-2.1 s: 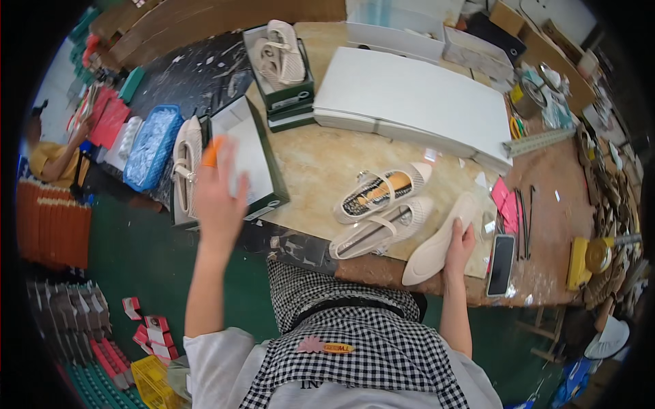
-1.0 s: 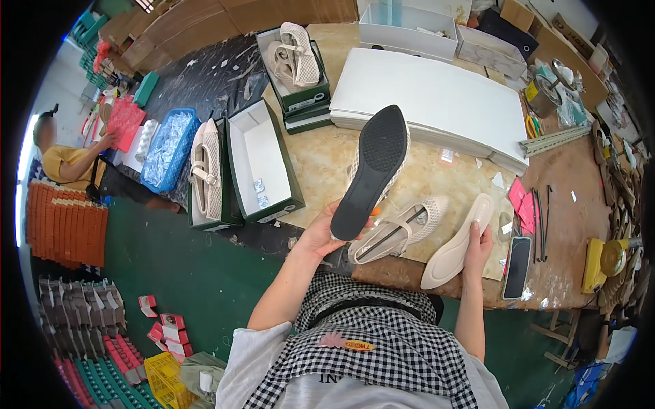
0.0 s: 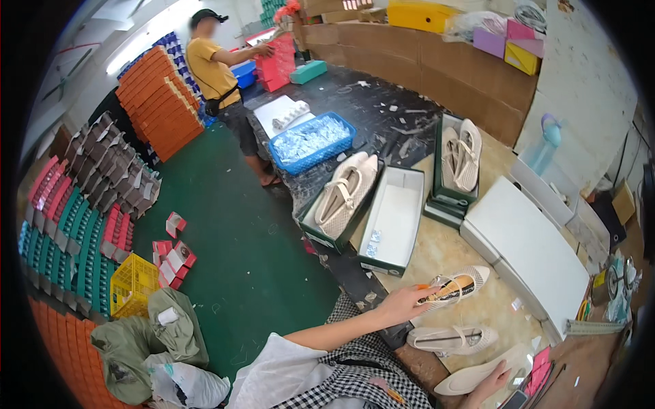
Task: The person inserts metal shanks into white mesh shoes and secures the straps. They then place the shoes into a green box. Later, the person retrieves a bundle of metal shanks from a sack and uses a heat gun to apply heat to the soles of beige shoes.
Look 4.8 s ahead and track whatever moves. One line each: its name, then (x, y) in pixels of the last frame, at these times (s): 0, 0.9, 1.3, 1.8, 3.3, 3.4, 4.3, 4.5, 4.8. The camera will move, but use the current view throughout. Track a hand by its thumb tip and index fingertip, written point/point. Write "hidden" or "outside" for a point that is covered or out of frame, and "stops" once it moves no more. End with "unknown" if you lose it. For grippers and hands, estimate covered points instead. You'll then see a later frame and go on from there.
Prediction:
white mesh shoe with strap: (450, 287) (457, 306) (462, 298) (493, 278) (476, 352) (476, 352) (480, 355) (479, 351) (488, 344)
beige insole: (481, 374) (491, 380) (490, 380) (502, 390) (479, 350) (478, 350) (491, 353) (478, 357) (490, 348)
left hand: (429, 304)/(439, 287) (435, 335)/(446, 316) (442, 314)/(444, 302) (473, 309)/(499, 277) (443, 339)/(454, 329) (444, 341)/(454, 330) (440, 394)/(461, 377) stops
right hand: (506, 361)/(506, 357) (510, 373)/(510, 363) (510, 372)/(511, 363) (522, 384)/(520, 374) (472, 364)/(475, 360) (471, 364)/(474, 361) (507, 338)/(515, 324) (476, 369)/(483, 357) (475, 356)/(488, 343)

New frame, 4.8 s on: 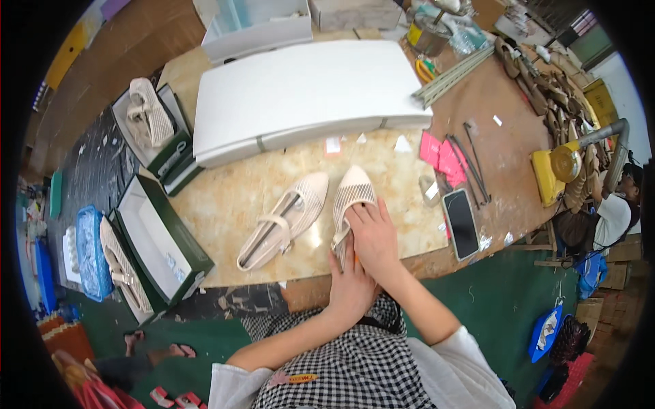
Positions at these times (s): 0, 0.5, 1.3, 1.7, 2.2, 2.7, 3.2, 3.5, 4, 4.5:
white mesh shoe with strap: (353, 210) (354, 206) (354, 209) (336, 252) (342, 243) (351, 209) (351, 209) (351, 209) (351, 209) (343, 201)
beige insole: (357, 215) hidden hidden (356, 228) stops
white stuffing paper sheet: (310, 90) (310, 90) (310, 90) (310, 90) (310, 90) (310, 90) (304, 88) (337, 113) (340, 258) (349, 196)
left hand: (381, 280)/(374, 248) (380, 277)/(376, 246) (357, 279)/(358, 255) (314, 275)/(302, 237) (316, 272)/(298, 232) (282, 268)/(262, 242) (295, 95)/(288, 74) (351, 142)/(345, 135) (340, 238)/(328, 206) (383, 265)/(367, 241)
right hand: (354, 233)/(351, 210) (329, 246)/(352, 209) (330, 229)/(353, 210) (350, 283)/(332, 258) (326, 281)/(315, 274) (399, 235)/(394, 211) (402, 232)/(403, 206) (424, 218)/(425, 185) (350, 295)/(354, 229) (354, 208)/(345, 193)

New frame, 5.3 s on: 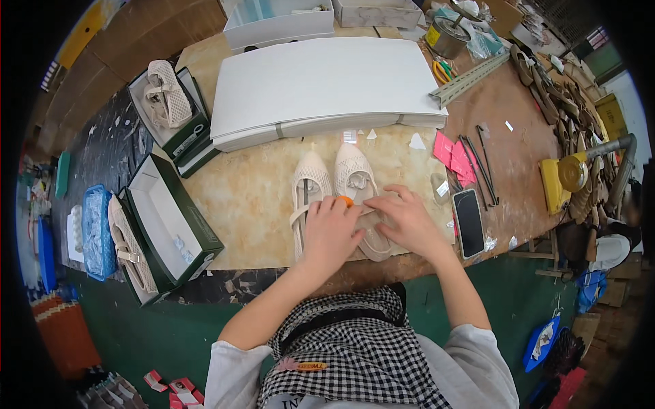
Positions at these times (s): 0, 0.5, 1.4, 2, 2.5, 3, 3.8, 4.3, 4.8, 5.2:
white mesh shoe with strap: (360, 198) (368, 210) (361, 201) (361, 201) (361, 201) (361, 201) (371, 226) (300, 190) (284, 189) (282, 189)
white mesh shoe with strap: (310, 199) (310, 199) (309, 217) (318, 214) (318, 214) (266, 196) (245, 218) stops
black hooked shank rod: hidden hidden hidden hidden hidden hidden (483, 160) (430, 234) (346, 225) (314, 209)
left hand: (361, 227)/(360, 210) (354, 207)/(350, 211) (301, 221)/(299, 206) (305, 209)/(312, 213) (304, 210)/(312, 212) (265, 201)/(262, 186) (333, 229)/(362, 229) (258, 198)/(313, 183) (252, 201)/(294, 182) (248, 209)/(289, 182)
right hand: (382, 214)/(373, 197) (386, 203)/(373, 192) (330, 225)/(327, 206) (339, 207)/(331, 205) (339, 210)/(330, 207) (431, 196)/(428, 180) (494, 179)/(496, 176) (456, 252)/(444, 229) (377, 259)/(369, 236) (348, 251)/(338, 222)

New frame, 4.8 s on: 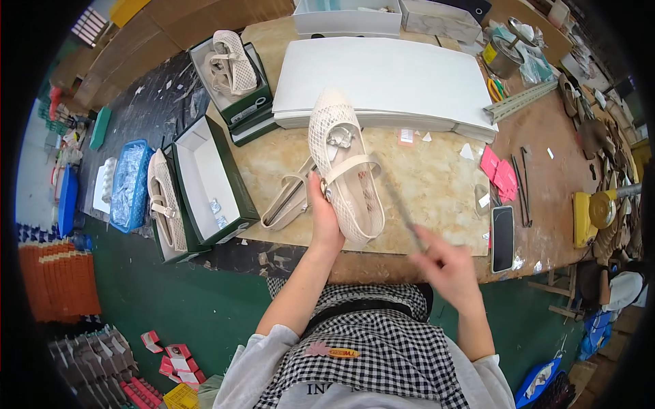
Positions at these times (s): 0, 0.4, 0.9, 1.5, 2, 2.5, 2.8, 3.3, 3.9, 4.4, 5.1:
white mesh shoe with strap: (345, 169) (347, 167) (357, 180) (360, 184) (355, 190) (347, 182) (362, 177) (364, 177) (369, 177) (364, 191) (383, 191)
black hooked shank rod: (401, 212) (378, 188) (379, 183) (389, 179) (382, 176) (390, 214) (445, 197) (453, 202) stops
black hooked shank rod: (519, 190) (519, 190) (519, 190) (519, 190) (519, 190) (519, 190) (519, 190) (525, 182) (394, 180) (390, 173) (391, 181)
left hand: (307, 177)/(349, 167) (305, 182)/(346, 166) (328, 198)/(359, 181) (336, 205)/(364, 179) (337, 213)/(365, 179) (310, 195)/(352, 186) (313, 180)/(363, 182) (310, 182)/(361, 180) (333, 198)/(358, 174) (348, 216)/(360, 178) (349, 194)/(391, 190)
right hand: (420, 252)/(416, 228) (398, 237)/(392, 209) (390, 215)/(389, 192) (397, 206)/(396, 185) (384, 193)/(388, 174) (413, 237)/(401, 220) (470, 209)/(469, 201) (502, 200)/(505, 191) (413, 216)/(402, 198) (396, 191)/(396, 175) (388, 211)/(392, 189)

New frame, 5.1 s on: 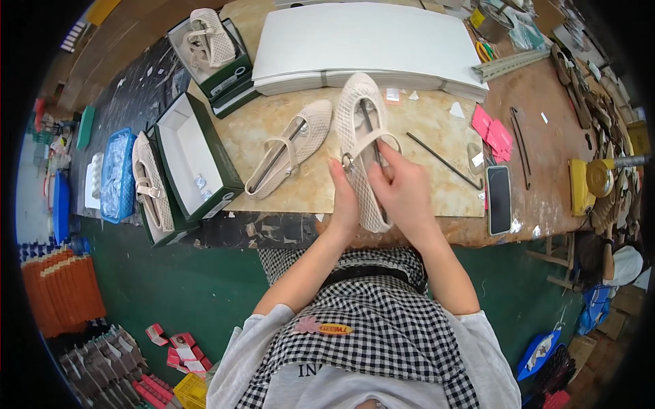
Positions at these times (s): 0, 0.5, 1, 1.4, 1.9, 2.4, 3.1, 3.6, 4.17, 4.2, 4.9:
white mesh shoe with strap: (364, 149) (315, 164) (290, 157) (199, 150) (103, 98) (103, 98) (103, 98) (103, 98) (103, 98) (103, 98) hidden
white mesh shoe with strap: (290, 149) (257, 165) (241, 169) (177, 170) (95, 110) (95, 110) (95, 110) (95, 110) (95, 110) (95, 110) hidden
black hooked shank rod: (372, 138) (316, 164) hidden hidden hidden hidden hidden hidden hidden hidden hidden
open green shoebox: (195, 158) (195, 158) (195, 158) (195, 158) (187, 162) (164, 142) (149, 86) (150, 85) (141, 92) (139, 91) (143, 79)
green shoebox with shoes, stacked on lids: (212, 61) (212, 61) (212, 61) (212, 61) (212, 61) (212, 61) (186, 26) (179, 31) stops
left hand: (328, 154)/(375, 149) (294, 158)/(282, 136) (275, 166)/(246, 138) (166, 167)/(164, 160) (197, 209)/(194, 205) (156, 167)/(165, 167) (148, 109)/(137, 116) (159, 112)/(148, 120) (150, 111)/(149, 114) (150, 112)/(149, 115) (250, 375)/(257, 368)
right hand: (371, 168)/(375, 146) (365, 207)/(361, 170) (303, 190)/(310, 151) (200, 160)/(203, 134) (218, 183)/(224, 166) (223, 117)/(237, 90) (198, 70)/(197, 51) (222, 120)/(205, 103) (271, 171)/(257, 153) (271, 171)/(257, 153) (450, 187)/(452, 173)

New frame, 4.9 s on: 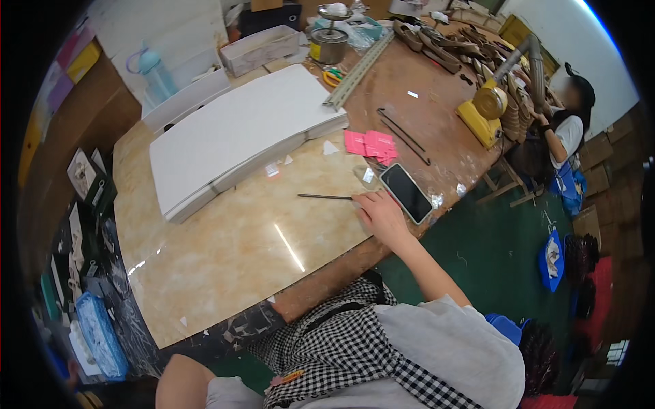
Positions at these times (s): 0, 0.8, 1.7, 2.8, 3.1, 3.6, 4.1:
bunch of black shank rods: (404, 135) (397, 130) (367, 156) (295, 225) (322, 344) outside outside
left hand: outside outside/(373, 401) (224, 280)/(217, 262) (221, 304)/(219, 275) (225, 300)/(218, 259) (215, 285)/(217, 250) (365, 377)/(365, 374)
right hand: (360, 211)/(355, 200) (411, 147)/(412, 143) (372, 173)/(360, 172) (317, 245)/(316, 236) (320, 366)/(324, 357) outside outside

